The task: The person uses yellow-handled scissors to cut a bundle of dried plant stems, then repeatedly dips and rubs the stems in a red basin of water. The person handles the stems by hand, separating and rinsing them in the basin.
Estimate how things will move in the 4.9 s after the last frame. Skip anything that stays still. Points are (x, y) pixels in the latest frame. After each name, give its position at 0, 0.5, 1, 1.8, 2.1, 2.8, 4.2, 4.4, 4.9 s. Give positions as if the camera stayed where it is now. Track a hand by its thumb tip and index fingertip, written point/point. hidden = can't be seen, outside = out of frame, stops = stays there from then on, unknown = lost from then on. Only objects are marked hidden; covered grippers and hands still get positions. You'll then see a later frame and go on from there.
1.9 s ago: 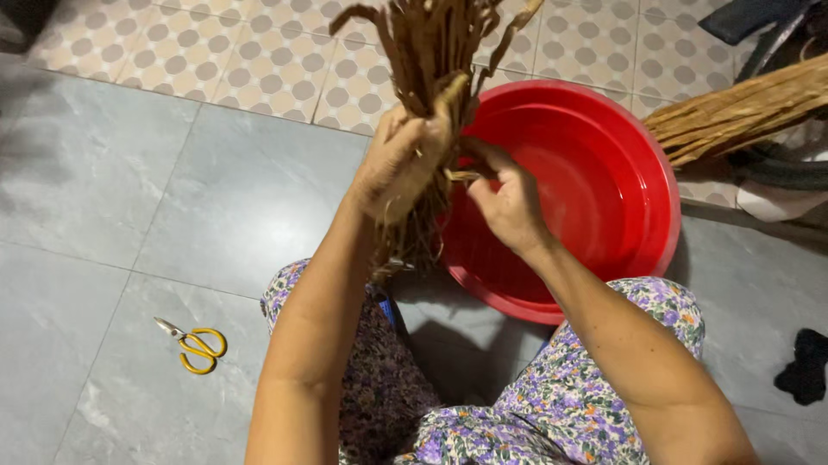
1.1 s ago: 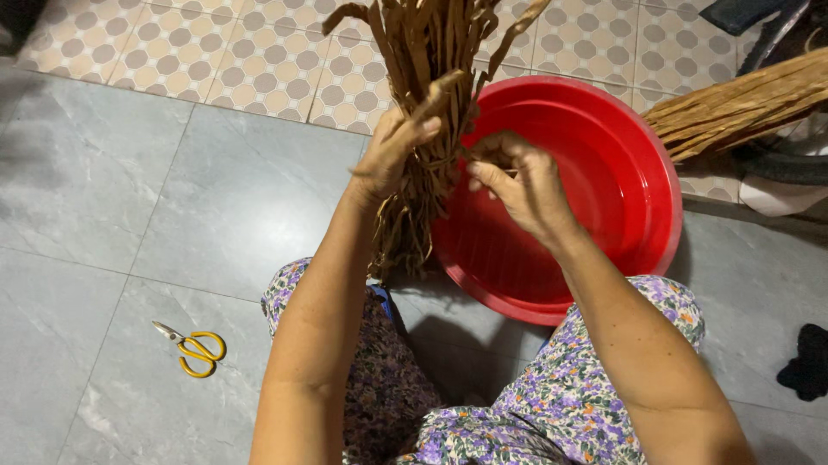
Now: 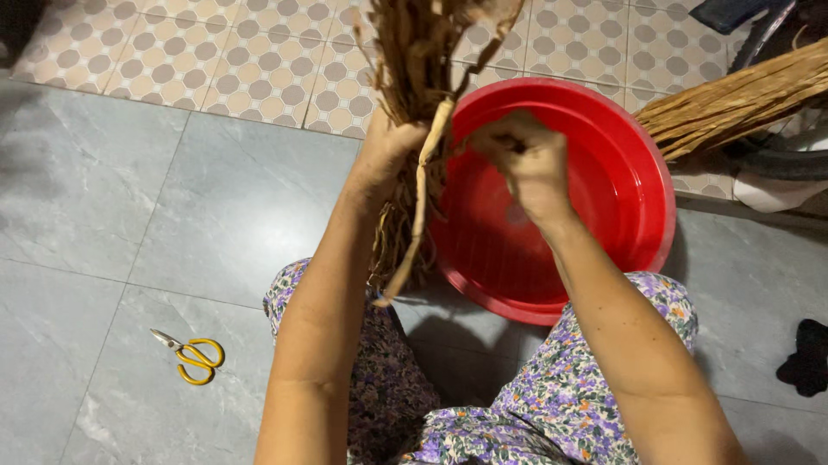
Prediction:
large bundle of dried stems: (411, 129) (407, 136) (408, 139) (316, 133) (286, 139) (210, 183) (308, 237) (314, 242) (294, 249)
thin brown tie strand: (459, 146) (467, 143) (440, 163) (345, 236) (565, 171) (566, 174) (296, 288) (317, 263) (317, 263)
left hand: (429, 131)/(438, 100) (428, 121)/(436, 111) (441, 126)/(434, 113) (307, 64)/(279, 50) (254, 77)/(242, 67) (109, 206)/(128, 186) (264, 331)/(248, 314) (267, 307)/(258, 297) (242, 302)/(227, 288)
right hand: (481, 144)/(478, 135) (495, 146)/(489, 139) (457, 196)/(460, 162) (439, 292)/(450, 293) (645, 122)/(638, 145) (679, 117)/(673, 137) (406, 303)/(402, 282) (401, 309)/(395, 291) (371, 331)/(366, 318)

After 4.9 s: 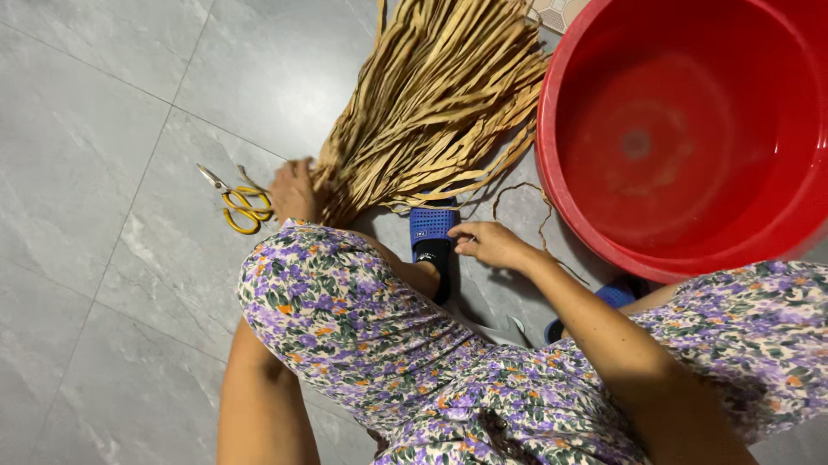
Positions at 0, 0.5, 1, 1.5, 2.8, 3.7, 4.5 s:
large bundle of dried stems: (395, 136) (374, 130) (386, 131) (381, 112) (392, 98) stops
left hand: (326, 181)/(313, 161) (336, 218)/(331, 190) (331, 192)/(332, 176) (371, 160)/(346, 152) (379, 120)/(399, 123) (395, 124)/(415, 125) (392, 123)/(402, 124)
right hand: (458, 251)/(452, 235) (459, 256)/(456, 245) (446, 236)/(440, 220) (394, 167)/(381, 117) (448, 124)/(453, 119) (452, 121)/(451, 119) (465, 118)/(463, 114)

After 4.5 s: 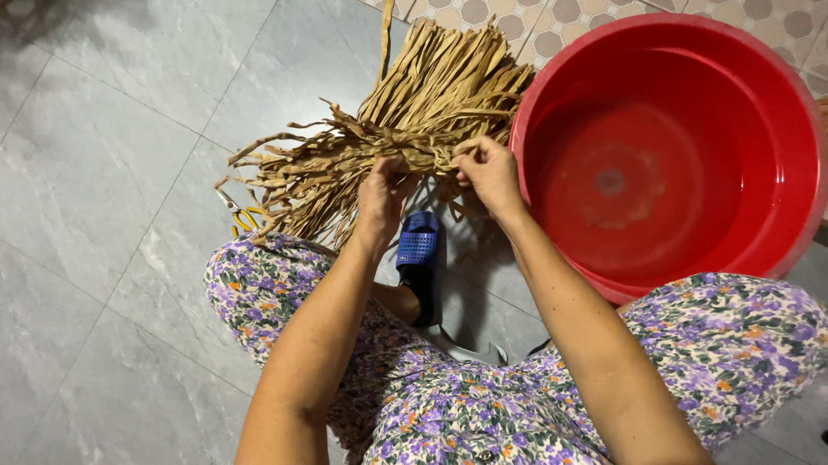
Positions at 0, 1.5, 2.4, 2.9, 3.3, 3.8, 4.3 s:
pale tan tie strand: (444, 160) (431, 167) (450, 164) (442, 164) (435, 174) (438, 169) (438, 178)
right hand: (457, 157)/(455, 153) (439, 174)/(449, 166) (465, 150)/(463, 158) (461, 147)/(447, 139) (434, 184)/(430, 194) (441, 179)/(448, 124) (470, 154)/(441, 172)

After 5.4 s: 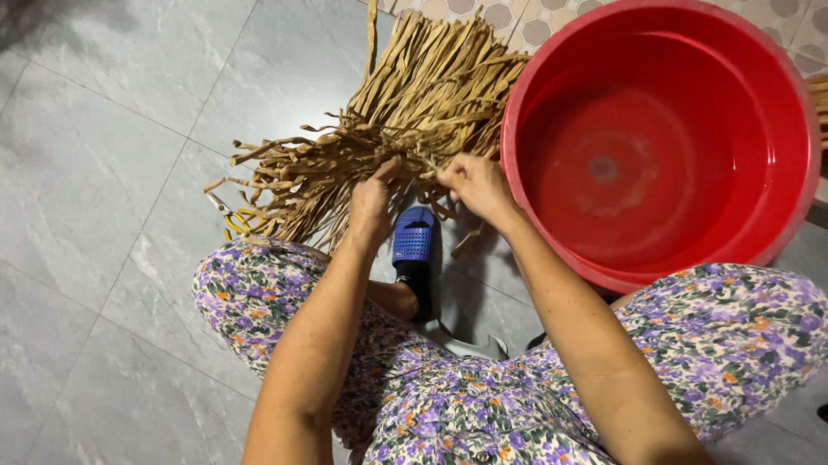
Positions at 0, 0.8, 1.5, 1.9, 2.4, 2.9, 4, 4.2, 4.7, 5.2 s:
pale tan tie strand: (435, 172) (453, 175) (428, 194) (429, 196) (447, 207) (453, 195) (441, 188) (443, 187) (446, 185) (433, 172)
left hand: (396, 161)/(407, 165) (405, 171)/(416, 175) (392, 158)/(401, 163) (388, 156)/(400, 161) (405, 163)/(423, 158) (429, 189)/(434, 193) (411, 202)/(428, 175) (419, 198)/(429, 185) (430, 184)/(433, 185) (401, 165)/(412, 169)
right hand: (442, 176)/(450, 181) (475, 143)/(464, 151) (440, 182)/(432, 176) (426, 192)/(423, 204) (436, 181)/(436, 183) (465, 153)/(467, 153) (442, 185)/(446, 183) (442, 187)/(449, 186) (450, 172)/(454, 172) (454, 173)/(454, 168)

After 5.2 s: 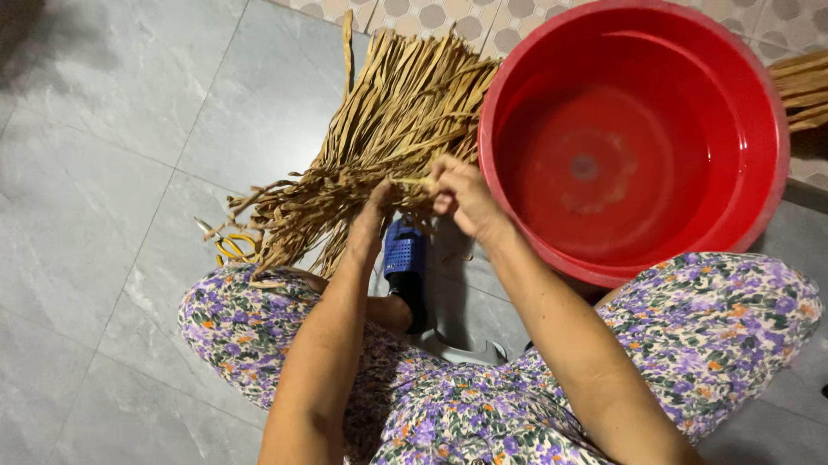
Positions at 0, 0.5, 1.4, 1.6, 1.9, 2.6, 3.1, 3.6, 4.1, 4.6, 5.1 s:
large bundle of dried stems: (362, 168) (359, 170) (366, 154) (366, 154) (366, 154) (370, 151) (397, 159) (405, 156) (387, 162) (390, 163) (396, 164)
red plastic basin: (634, 142) (634, 142) (634, 142) (634, 142) (606, 125) (605, 116) (612, 130) (610, 148) (608, 175) stops
pale tan tie strand: (417, 182) (441, 222) (460, 240) stops
left hand: (385, 178)/(396, 181) (339, 171)/(356, 180) (412, 165)/(413, 152) (308, 178)/(302, 140) (311, 179)/(289, 158) (357, 171)/(309, 153) (398, 198)/(372, 183) (392, 223)/(388, 218) (357, 225)/(355, 226) (349, 179)/(329, 184) (361, 193)/(340, 192)
right hand: (435, 181)/(435, 176) (462, 216)/(457, 225) (471, 181)/(466, 169) (484, 186)/(492, 163) (479, 199)/(494, 172) (481, 212)/(502, 178) (490, 218)/(505, 181) (505, 245)/(510, 210) (539, 303)/(534, 271) (534, 310)/(536, 276) (520, 307)/(530, 272)

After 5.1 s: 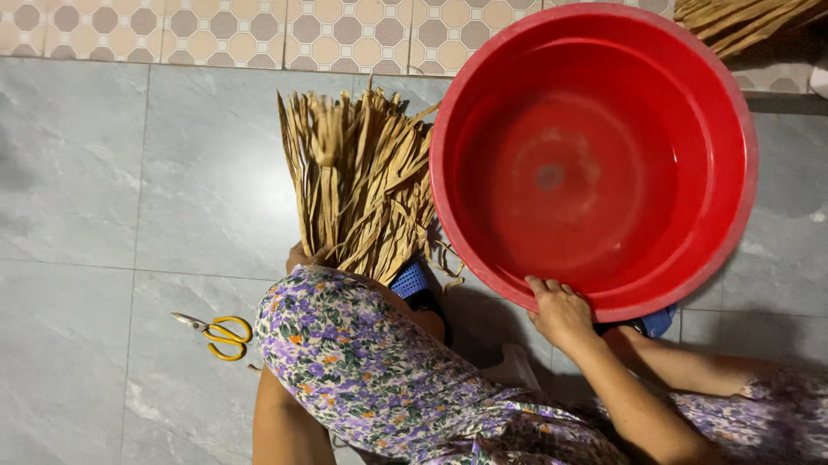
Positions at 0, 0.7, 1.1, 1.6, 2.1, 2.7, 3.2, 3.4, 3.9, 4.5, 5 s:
red plastic basin: (593, 163) (594, 160) (594, 160) (622, 183) stops
small handful of dried stems: (321, 213) (257, 232) (256, 222) (357, 213) (402, 224) (423, 201) (675, 134) (683, 119) (587, 132) (576, 125) (539, 121)
left hand: (334, 242)/(312, 245) (293, 241)/(292, 241) (287, 237)/(279, 222) (347, 245)/(334, 215) (349, 250)/(349, 217) (430, 208)/(427, 191) (507, 208)/(494, 143) (514, 210)/(493, 168) (563, 216)/(518, 188) (531, 201)/(550, 213) (527, 189)/(547, 197)
right hand: (532, 316)/(532, 276) (527, 306)/(530, 268) (524, 305)/(530, 266) (427, 289)/(434, 220) (464, 248)/(460, 203) (444, 251)/(473, 204) (658, 108)/(652, 116) (661, 91)/(664, 90) (595, 185)/(614, 188) (535, 202)/(572, 194) (537, 202)/(547, 202)

